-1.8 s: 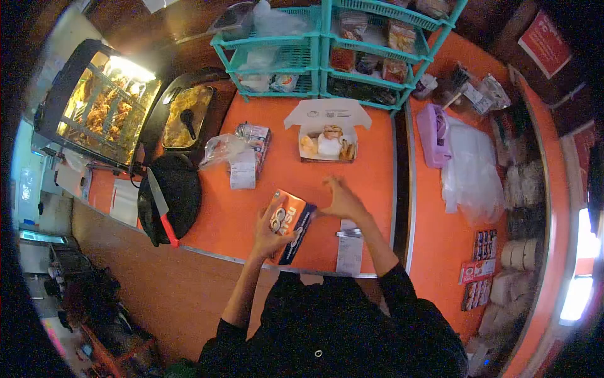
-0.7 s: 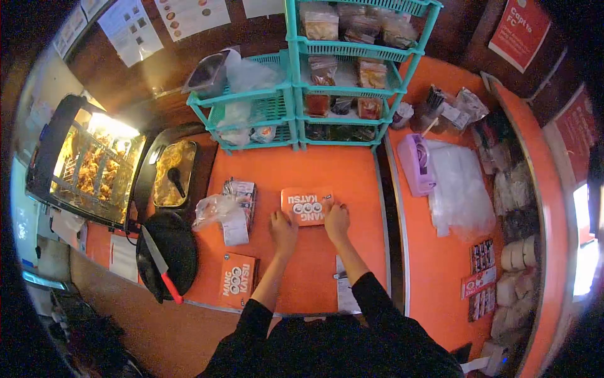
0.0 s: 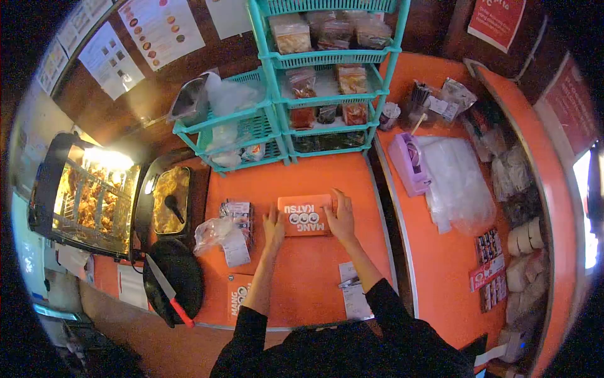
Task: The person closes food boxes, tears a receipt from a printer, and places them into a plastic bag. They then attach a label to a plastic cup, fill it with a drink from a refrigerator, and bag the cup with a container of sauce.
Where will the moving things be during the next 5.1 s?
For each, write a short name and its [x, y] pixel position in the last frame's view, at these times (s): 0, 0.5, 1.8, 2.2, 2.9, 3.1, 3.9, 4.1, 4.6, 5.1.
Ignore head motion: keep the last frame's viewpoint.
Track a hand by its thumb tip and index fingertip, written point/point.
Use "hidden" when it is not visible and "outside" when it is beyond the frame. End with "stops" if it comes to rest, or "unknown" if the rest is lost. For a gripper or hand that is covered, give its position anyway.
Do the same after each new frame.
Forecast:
orange Mang Katsu food box: [305, 216] [304, 219] [331, 252] [313, 278] [297, 281] stops
white printed label strip: hidden hidden [491, 354] [491, 354] [491, 354] [491, 354] [519, 315] [473, 318] [339, 360] [274, 348]
left hand: [279, 215]/[275, 206] [282, 202]/[284, 204] [349, 278]/[337, 244] [325, 302]/[321, 272] [345, 310]/[337, 303] [401, 334]/[401, 330] [383, 329]/[385, 325] [425, 344]/[429, 338] [340, 360]/[344, 350] [266, 339]/[273, 337]
right hand: [330, 203]/[334, 196] [321, 200]/[323, 192] [343, 265]/[357, 264] [376, 310]/[387, 306] [532, 325]/[529, 326] [525, 324]/[525, 326] [529, 312]/[529, 311] [486, 322]/[485, 321] [360, 368]/[357, 362] [284, 349]/[281, 348]

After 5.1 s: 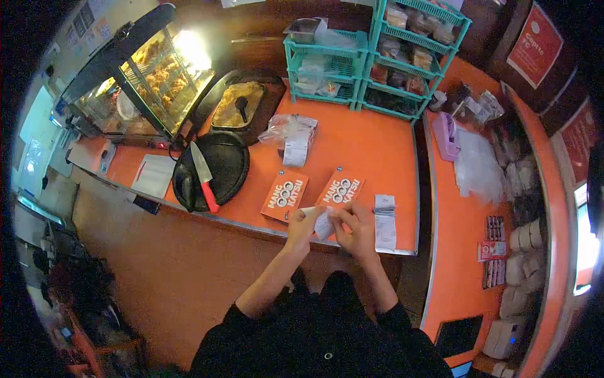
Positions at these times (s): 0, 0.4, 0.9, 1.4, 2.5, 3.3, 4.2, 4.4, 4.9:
white printed label strip: [322, 222] [300, 199] [316, 203] [285, 220] [277, 224] [278, 231] [255, 179] hidden hidden
left hand: [321, 208]/[324, 211] [306, 195]/[309, 195] [321, 192]/[322, 194] [276, 210]/[280, 210] [267, 208]/[273, 208] [276, 209]/[280, 212] [262, 161]/[259, 137] [264, 154]/[251, 138] [305, 185]/[300, 169]
right hand: [337, 219]/[337, 213] [319, 201]/[317, 193] [336, 198]/[339, 193] [341, 187]/[342, 181] [287, 219]/[292, 215] [279, 227]/[283, 223] [292, 180]/[300, 158] [338, 164]/[340, 154] [486, 171]/[486, 171]

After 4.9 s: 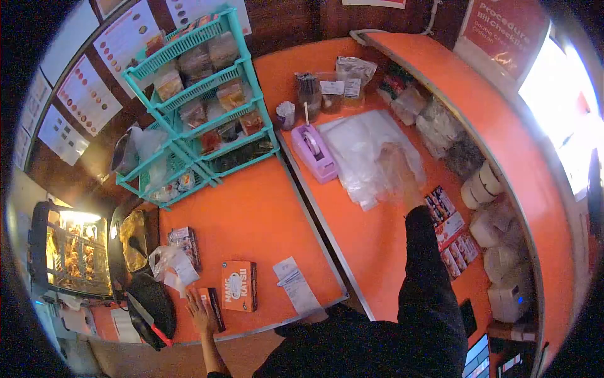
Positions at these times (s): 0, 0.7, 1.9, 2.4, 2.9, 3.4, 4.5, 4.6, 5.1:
clear plastic carrier bag: [382, 161] [344, 269] [252, 350] [326, 332] [353, 291] [321, 279] [261, 285] [259, 286] [268, 276]
left hand: [206, 301]/[193, 290] [342, 292]/[352, 283] [199, 352]/[207, 329] [332, 339]/[327, 326] [321, 313]/[322, 305] [276, 301]/[265, 304] [217, 303]/[223, 294] [229, 310]/[233, 300] [230, 303]/[221, 294]
right hand: [386, 156]/[387, 154] [341, 303]/[340, 295] [293, 356]/[294, 355] [316, 337]/[312, 325] [395, 287]/[408, 285] [349, 297]/[360, 299] [301, 280]/[303, 265] [290, 281]/[295, 268] [325, 274]/[327, 254]

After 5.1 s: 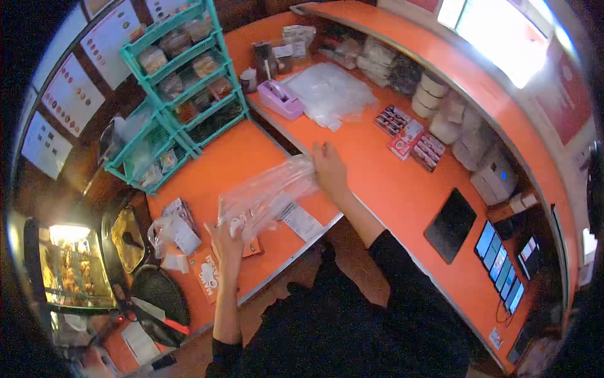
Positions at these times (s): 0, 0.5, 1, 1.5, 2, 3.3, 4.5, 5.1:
orange Mang Katsu food box: [209, 278] [209, 278] [209, 278] [209, 278] [209, 278] [209, 278] [205, 270] [225, 157]
orange Mang Katsu food box: [247, 241] [247, 241] [247, 241] [242, 238] [230, 211] [233, 201] stops
small white sticker label: [238, 231] [238, 231] [238, 231] [237, 238] [218, 206] [228, 196] [228, 196] hidden
small white sticker label: [208, 275] [208, 275] [208, 275] [208, 275] [208, 275] [208, 275] [202, 272] [214, 157]
clear plastic carrier bag: [267, 194] [252, 190] [225, 209] [197, 181] [239, 197] [215, 195] [215, 195] [234, 199]
small clear plastic sheet: hidden hidden hidden hidden hidden [132, 121] [169, 159] hidden
left hand: [238, 229]/[227, 222] [231, 214]/[223, 201] [207, 233]/[195, 222] [193, 212]/[177, 209] [227, 219]/[216, 207] [219, 268]/[194, 261] [222, 275]/[188, 270] [226, 177]/[207, 144]
right hand: [318, 169]/[314, 146] [289, 183]/[273, 172] [265, 193]/[253, 173] [258, 228]/[224, 235] [244, 213]/[200, 212] [127, 112]/[129, 109] [186, 166]/[179, 163] [257, 161]/[260, 155]

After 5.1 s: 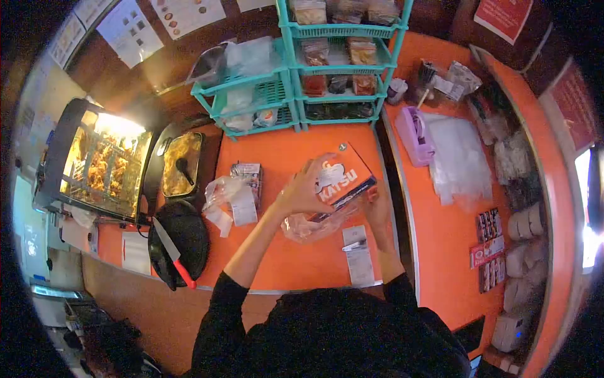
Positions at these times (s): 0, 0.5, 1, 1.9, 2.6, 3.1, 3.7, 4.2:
orange Mang Katsu food box: [340, 178] [323, 203] [321, 203] [311, 201] [311, 201] [311, 201] [311, 201] hidden
small white sticker label: [331, 175] [322, 202] [323, 201] [317, 198] [317, 198] [317, 198] hidden hidden
clear plastic carrier bag: [319, 213] [317, 203] [324, 201] [317, 197] [328, 200] [318, 200] [299, 208] [305, 202]
dark printed promo flyer: [489, 225] [489, 225] [489, 225] [500, 202] [497, 221] [520, 199] [307, 193] [310, 211]
left hand: [332, 207]/[332, 158] [323, 220]/[325, 187] [326, 218]/[328, 183] [275, 216]/[273, 198] [272, 206]/[266, 180] [276, 212]/[254, 173] [267, 214]/[254, 178] [260, 170]/[282, 159]
right hand: [364, 191]/[369, 186] [344, 167]/[344, 167] [396, 198]/[394, 192] [515, 204]/[519, 201] [512, 215]/[512, 218] [524, 210]/[530, 206] [322, 178]/[325, 171] [340, 197]/[336, 190]

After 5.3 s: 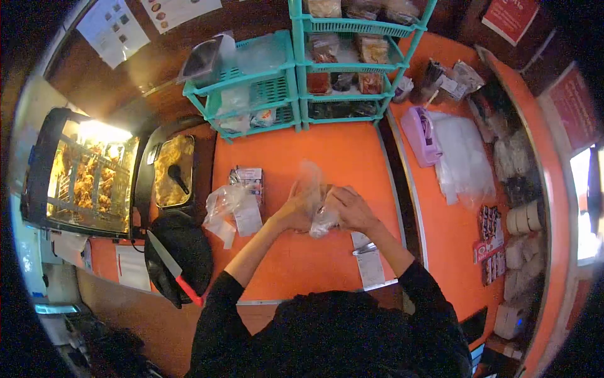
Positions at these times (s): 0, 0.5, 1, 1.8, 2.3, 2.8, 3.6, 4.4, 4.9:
clear plastic carrier bag: [318, 203] [319, 204] [342, 231] [314, 237] [305, 236] [304, 233] [310, 236] [308, 244] [310, 243]
dark printed promo flyer: hidden [308, 215] [312, 224] [317, 237] [311, 238] [309, 236] [305, 252] stops
thin white cable tie: hidden hidden hidden hidden hidden [442, 99] [321, 244] [296, 233] [309, 234]
left hand: [320, 230]/[321, 191] [328, 201]/[328, 193] [321, 207]/[314, 200] [309, 237]/[300, 244] [297, 233]/[298, 237] [295, 234]/[298, 231] [309, 237]/[304, 226] [311, 240]/[306, 235] [311, 240]/[305, 234]
right hand: [332, 219]/[325, 204] [336, 222]/[341, 201] [371, 220]/[354, 190] [401, 80]/[402, 81] [399, 83]/[399, 78] [441, 96]/[443, 88] [310, 249]/[317, 245] [324, 232]/[326, 230] [320, 237]/[321, 236]

